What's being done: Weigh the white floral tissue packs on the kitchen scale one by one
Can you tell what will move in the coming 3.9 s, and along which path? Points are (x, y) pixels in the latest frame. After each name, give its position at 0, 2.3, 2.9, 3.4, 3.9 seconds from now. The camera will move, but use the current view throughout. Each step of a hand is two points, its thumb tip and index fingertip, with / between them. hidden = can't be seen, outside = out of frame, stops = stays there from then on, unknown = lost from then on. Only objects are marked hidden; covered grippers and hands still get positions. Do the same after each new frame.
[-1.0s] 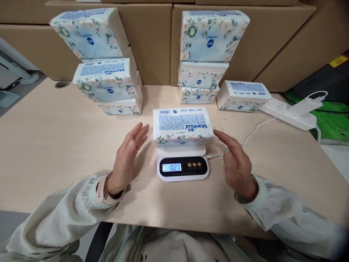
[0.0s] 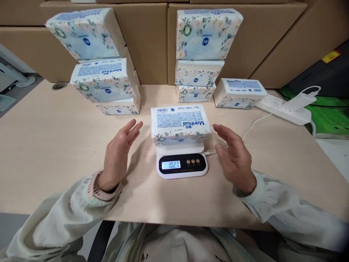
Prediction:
white floral tissue pack: (103, 79) (177, 113) (180, 121) stops
left hand: (123, 130)/(137, 122) (139, 142)/(153, 114) (123, 129)/(141, 121) (123, 133)/(146, 123) (122, 132)/(146, 123)

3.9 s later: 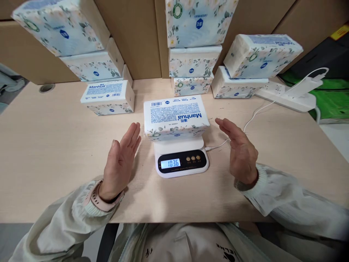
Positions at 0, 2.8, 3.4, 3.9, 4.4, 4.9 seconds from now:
white floral tissue pack: (108, 98) (138, 92) (176, 119) stops
left hand: (113, 136)/(140, 123) (94, 119)/(114, 88) (126, 134)/(134, 114) (126, 137)/(138, 120) stops

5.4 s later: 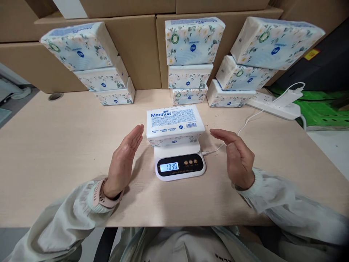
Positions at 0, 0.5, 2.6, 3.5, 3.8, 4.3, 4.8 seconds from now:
white floral tissue pack: (174, 125) (174, 125) (232, 109) stops
white floral tissue pack: (80, 47) (80, 47) (178, 128) (242, 90) stops
left hand: (128, 141)/(141, 127) (135, 137)/(147, 123) unknown
right hand: (225, 145)/(215, 131) (201, 143)/(197, 120) (205, 150)/(209, 119) (219, 145)/(212, 126) (218, 146)/(211, 127) (217, 149)/(210, 130) (215, 145)/(210, 123)

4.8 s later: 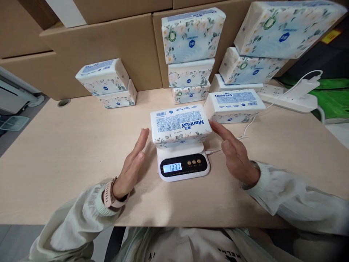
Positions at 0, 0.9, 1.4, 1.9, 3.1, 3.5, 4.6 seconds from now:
white floral tissue pack: (103, 77) (103, 77) (103, 77) (145, 105) (178, 129) (178, 129) (326, 2)
left hand: (143, 152)/(146, 130) (116, 61)/(121, 60) unknown
right hand: (218, 144)/(213, 121) (303, 100)/(323, 67) unknown

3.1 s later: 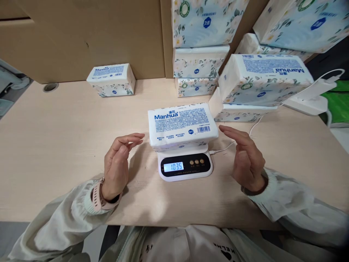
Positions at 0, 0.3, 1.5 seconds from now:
white floral tissue pack: (183, 127) (183, 127) outside
right hand: (234, 153)/(227, 134) (231, 152)/(224, 135) outside

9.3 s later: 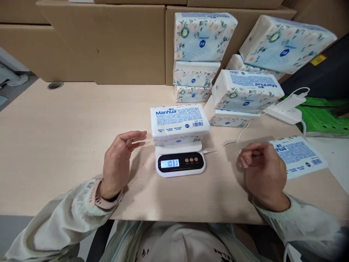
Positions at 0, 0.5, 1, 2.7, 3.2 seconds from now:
white floral tissue pack: (179, 124) (179, 124) (180, 124) (106, 80) (106, 80)
white floral tissue pack: (297, 157) (297, 157) (297, 157) (280, 156) (214, 117)
left hand: (124, 138)/(139, 134) (125, 136)/(140, 132) (133, 135)/(147, 128) (293, 153)/(266, 148) (177, 124)/(198, 109)
right hand: (261, 142)/(246, 151) (247, 138)/(231, 141) (230, 133)/(216, 128) outside/(324, 165) (244, 154)/(249, 107)

